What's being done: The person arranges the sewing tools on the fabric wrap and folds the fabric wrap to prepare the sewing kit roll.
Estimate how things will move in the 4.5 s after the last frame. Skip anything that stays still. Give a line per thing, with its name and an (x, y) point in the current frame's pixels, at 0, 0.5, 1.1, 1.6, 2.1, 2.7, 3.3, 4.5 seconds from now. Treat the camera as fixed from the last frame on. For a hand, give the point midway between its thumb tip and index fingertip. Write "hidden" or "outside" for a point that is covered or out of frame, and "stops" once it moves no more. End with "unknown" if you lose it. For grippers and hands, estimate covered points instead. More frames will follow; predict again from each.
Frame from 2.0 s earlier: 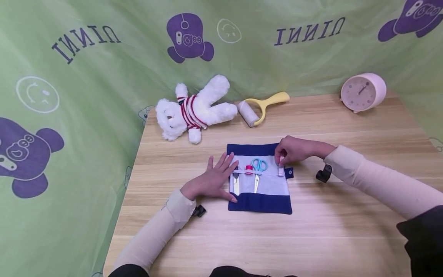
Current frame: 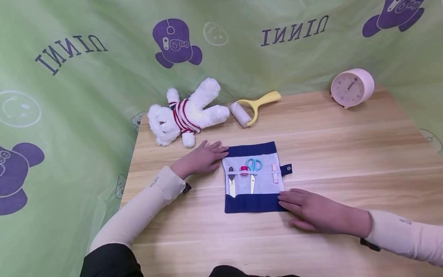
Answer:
navy blue fabric wrap: (253, 178) (263, 176) (275, 181) (270, 182) (269, 182) (269, 181) (269, 177) (266, 173)
small pink sewing tool: (276, 174) (277, 158) (265, 159) stops
left hand: (225, 159) (227, 179) (245, 222) (238, 208) (240, 207) (239, 207) (241, 203) (231, 180)
right hand: (285, 214) (302, 188) (302, 158) (304, 195) (306, 205) (307, 206) (307, 195) (295, 173)

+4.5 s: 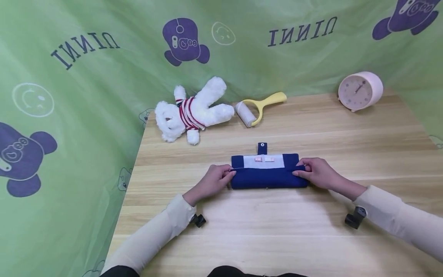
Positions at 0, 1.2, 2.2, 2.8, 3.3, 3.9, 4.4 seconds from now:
left hand: (233, 178) (242, 189) (239, 174) (239, 171) (235, 172) (239, 171) (240, 174)
right hand: (297, 174) (298, 187) (296, 174) (289, 168) (288, 167) (291, 173) (295, 177)

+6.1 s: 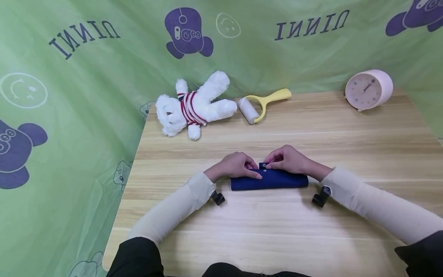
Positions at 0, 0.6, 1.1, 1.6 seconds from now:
right hand: (265, 166) (268, 174) (267, 182) (270, 177)

